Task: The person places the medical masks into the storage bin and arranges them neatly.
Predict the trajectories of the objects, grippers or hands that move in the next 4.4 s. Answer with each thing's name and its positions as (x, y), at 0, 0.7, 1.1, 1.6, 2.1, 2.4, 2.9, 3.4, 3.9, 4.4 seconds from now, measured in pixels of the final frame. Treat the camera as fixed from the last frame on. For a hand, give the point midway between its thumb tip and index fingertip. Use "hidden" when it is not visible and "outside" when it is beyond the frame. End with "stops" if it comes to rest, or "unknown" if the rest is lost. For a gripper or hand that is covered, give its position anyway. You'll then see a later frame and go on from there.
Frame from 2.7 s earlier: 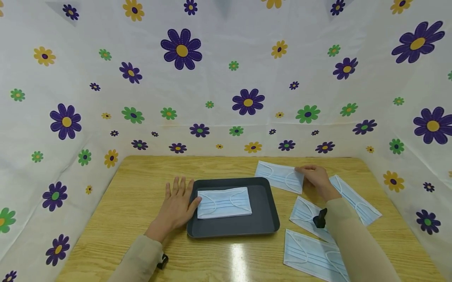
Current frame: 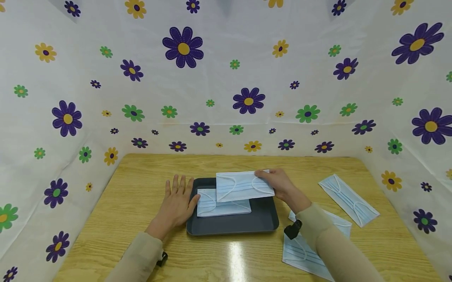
light blue medical mask: (244, 186) (231, 192) (226, 197) stops
right hand: (255, 173) (242, 181) (237, 184) (235, 185) (238, 186) (237, 186) (239, 180) (249, 175) (274, 169) (306, 168)

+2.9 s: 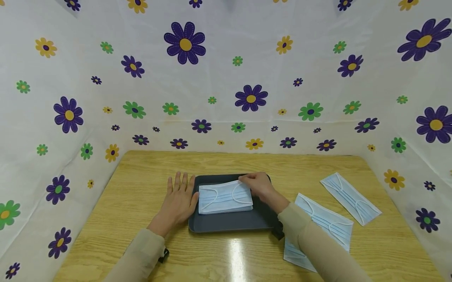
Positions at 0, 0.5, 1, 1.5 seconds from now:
right hand: (241, 178) (251, 173) (275, 167) (308, 167)

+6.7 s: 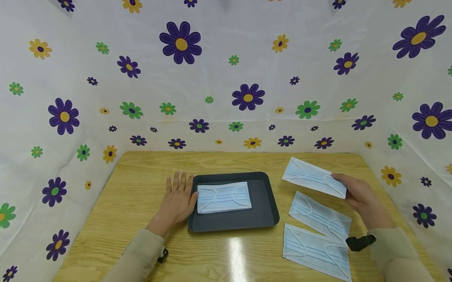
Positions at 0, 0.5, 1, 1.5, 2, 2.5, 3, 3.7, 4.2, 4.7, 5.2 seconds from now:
light blue medical mask: hidden (290, 178) (268, 183) (245, 186) (230, 191) (224, 195) stops

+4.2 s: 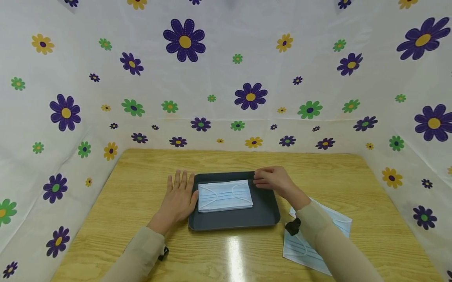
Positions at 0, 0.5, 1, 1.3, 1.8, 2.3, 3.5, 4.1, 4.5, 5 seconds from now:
light blue medical mask: (333, 219) (333, 219) (333, 219) (333, 219) (333, 219) (333, 219) (322, 216) (320, 211) (318, 199) (303, 190)
right hand: (256, 171) (284, 173) (311, 184) (326, 195) (342, 208) (343, 214) (333, 207) (335, 198) (334, 188) (313, 177)

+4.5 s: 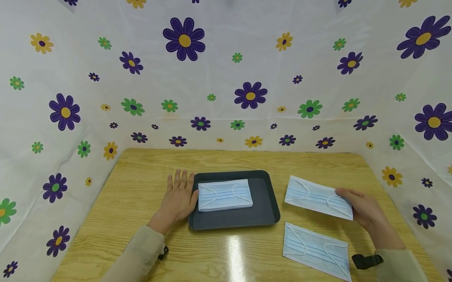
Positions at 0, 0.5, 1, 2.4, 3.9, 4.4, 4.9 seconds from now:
light blue medical mask: (319, 197) (301, 189) (272, 186) (226, 192) stops
right hand: (334, 187) (313, 177) (284, 172) (240, 175) (237, 177) (242, 174) (251, 171)

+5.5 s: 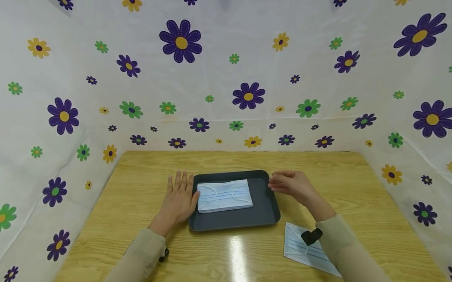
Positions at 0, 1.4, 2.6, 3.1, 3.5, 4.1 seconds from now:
light blue medical mask: (309, 251) (309, 251) (318, 252) (320, 247) (324, 245) (329, 233)
right hand: (273, 174) (344, 232) (341, 236) (336, 226) (332, 224) (335, 214)

